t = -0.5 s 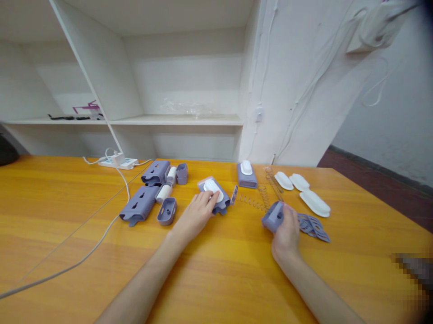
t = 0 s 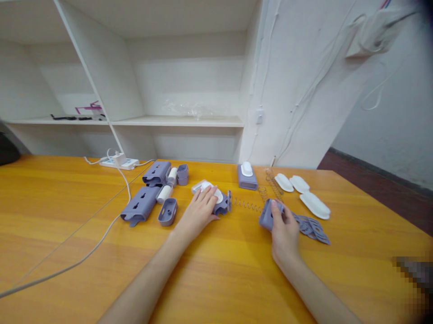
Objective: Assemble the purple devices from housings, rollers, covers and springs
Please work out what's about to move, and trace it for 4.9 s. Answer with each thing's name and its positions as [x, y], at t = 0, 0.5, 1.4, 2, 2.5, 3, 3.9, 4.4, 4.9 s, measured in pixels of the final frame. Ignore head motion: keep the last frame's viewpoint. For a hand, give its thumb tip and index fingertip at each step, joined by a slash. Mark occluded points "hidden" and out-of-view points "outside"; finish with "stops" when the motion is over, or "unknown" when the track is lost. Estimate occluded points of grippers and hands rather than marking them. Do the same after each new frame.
purple housing with white oval cover: [210, 198] [202, 202] [205, 209] [206, 211] [209, 213] [214, 216] [222, 221] stops
purple end cap: [271, 214] [269, 215] [264, 217] [265, 216] [263, 218] [262, 216] [257, 217] stops
metal coil spring: [246, 205] [244, 209] [241, 210] [242, 211] [243, 217] [246, 216] [247, 220] hidden hidden
flat purple pusher plate: [229, 201] [226, 206] [225, 206] [226, 207] [227, 211] hidden hidden hidden hidden
left hand: [216, 217]/[218, 200] [220, 218]/[217, 194] [216, 224]/[215, 197] [216, 225]/[213, 206] [224, 231]/[218, 210] [228, 237]/[224, 213] [237, 245]/[233, 221] [239, 241]/[233, 218] [241, 242]/[236, 214]
right hand: [275, 204]/[275, 200] [273, 204]/[273, 200] [265, 208]/[269, 199] [263, 208]/[270, 197] [263, 208]/[266, 197] [265, 206]/[266, 195] [257, 208]/[256, 197] [253, 209]/[252, 200] [260, 208]/[254, 201]

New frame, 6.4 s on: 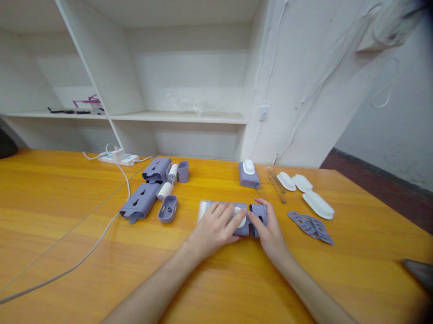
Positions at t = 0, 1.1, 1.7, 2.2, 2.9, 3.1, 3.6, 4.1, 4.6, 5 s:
purple housing with white oval cover: [226, 219] [229, 221] [232, 220] [239, 217] [239, 216] [239, 216] [238, 215] [238, 211] [240, 206] [237, 204]
left hand: [243, 238]/[245, 211] [249, 243]/[250, 218] [249, 242]/[249, 215] [237, 238]/[228, 194] [234, 235]/[226, 195] [233, 235]/[225, 195] [232, 233]/[220, 192] [230, 221]/[222, 192] [244, 232]/[240, 206] [247, 235]/[238, 209]
right hand: [251, 211]/[255, 200] [253, 210]/[253, 206] [256, 209]/[255, 204] [263, 207]/[262, 201] [260, 210]/[263, 198] stops

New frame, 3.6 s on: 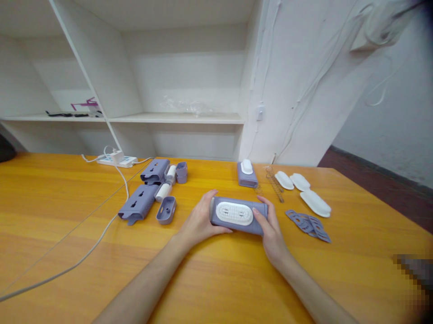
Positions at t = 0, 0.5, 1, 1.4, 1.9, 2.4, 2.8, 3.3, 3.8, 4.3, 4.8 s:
purple housing with white oval cover: [235, 215] [234, 210] [237, 206] [233, 204] [232, 202] [227, 197] [228, 196] [226, 178] [228, 169] stops
purple end cap: [261, 219] [260, 218] [259, 218] [252, 217] [246, 218] [234, 215] [234, 215] [228, 192] [230, 180] stops
left hand: [229, 232]/[218, 192] [228, 221]/[219, 192] [241, 232]/[236, 206] [244, 234]/[235, 209] [237, 230]/[234, 207] [229, 220]/[233, 206] [233, 218]/[232, 209] [231, 192]/[231, 190] [226, 180]/[232, 176] [226, 182]/[230, 175] [220, 212]/[222, 207]

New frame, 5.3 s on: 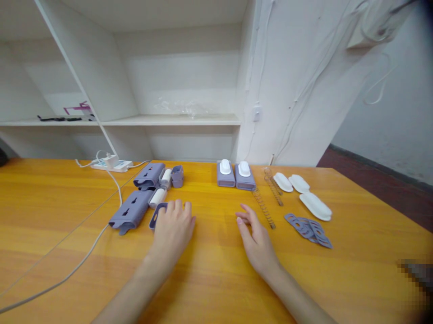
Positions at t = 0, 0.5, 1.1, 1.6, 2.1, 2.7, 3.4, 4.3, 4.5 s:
purple end cap: [159, 216] [170, 209] [174, 193] stops
purple housing with keyhole slots: [131, 210] [131, 210] [131, 210] [127, 206] [120, 194] [222, 219] [228, 222] [223, 217] [224, 214]
left hand: [192, 216]/[188, 213] [170, 215]/[179, 212] [165, 198]/[161, 194] [143, 202]/[123, 201] [139, 194]/[113, 196] [224, 231]/[221, 203] [230, 240]/[228, 214] [222, 235]/[225, 207] [224, 235]/[222, 207]
right hand: [240, 220]/[241, 206] [240, 220]/[240, 206] [240, 220]/[240, 206] [240, 219]/[240, 206] [240, 219]/[240, 206] [242, 217]/[243, 204] [244, 215]/[246, 205] [233, 228]/[232, 218] [230, 232]/[229, 215]

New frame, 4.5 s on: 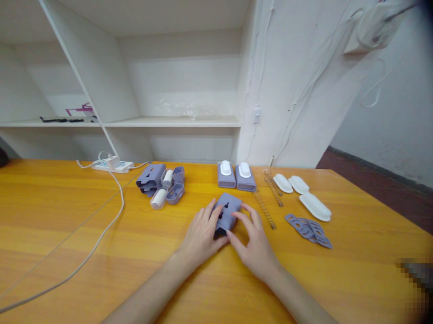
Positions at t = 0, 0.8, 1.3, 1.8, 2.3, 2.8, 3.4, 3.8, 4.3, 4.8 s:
purple housing with keyhole slots: [225, 214] [229, 205] [229, 204] [229, 201] stops
white roller: [159, 198] hidden hidden [197, 218] [215, 229] [219, 234] [224, 235] [227, 234] [232, 231] [237, 228]
clear plastic roller cover: [158, 202] hidden hidden hidden [216, 232] [219, 237] hidden hidden hidden hidden
left hand: [226, 235]/[223, 207] [179, 200]/[172, 200] [170, 209]/[164, 209] [190, 219]/[192, 220] [221, 236]/[219, 226] [226, 240]/[227, 232] [227, 238]/[231, 230] [226, 238]/[235, 228] [226, 237]/[233, 232] [227, 235]/[234, 225]
right hand: [232, 232]/[231, 215] [239, 222]/[239, 223] [239, 222]/[237, 222] [240, 222]/[238, 215] [243, 219]/[241, 220] [232, 230]/[231, 230] [232, 235]/[228, 228] [232, 237]/[231, 232] [229, 238]/[227, 226] [236, 228]/[240, 225]

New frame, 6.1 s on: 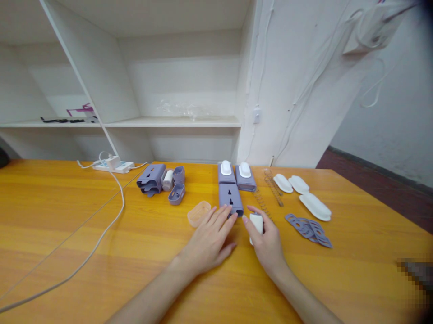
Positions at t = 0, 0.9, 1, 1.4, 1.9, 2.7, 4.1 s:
purple housing with keyhole slots: [230, 200] [230, 210] [228, 209] [228, 208] [235, 214] [229, 222] [225, 216]
white roller: [256, 227] [252, 228] [251, 228] [253, 227] [257, 229] [262, 218] [251, 213]
left hand: [233, 244]/[238, 216] [227, 224]/[220, 215] [228, 224]/[220, 210] [227, 225]/[219, 206] [230, 233]/[229, 216] [213, 209]/[210, 206] [225, 235]/[213, 199]
right hand: [246, 217]/[248, 209] [242, 217]/[242, 214] [241, 218]/[241, 217] [243, 219]/[243, 220] [247, 221]/[249, 227] [262, 211]/[262, 205] [250, 212]/[255, 200]

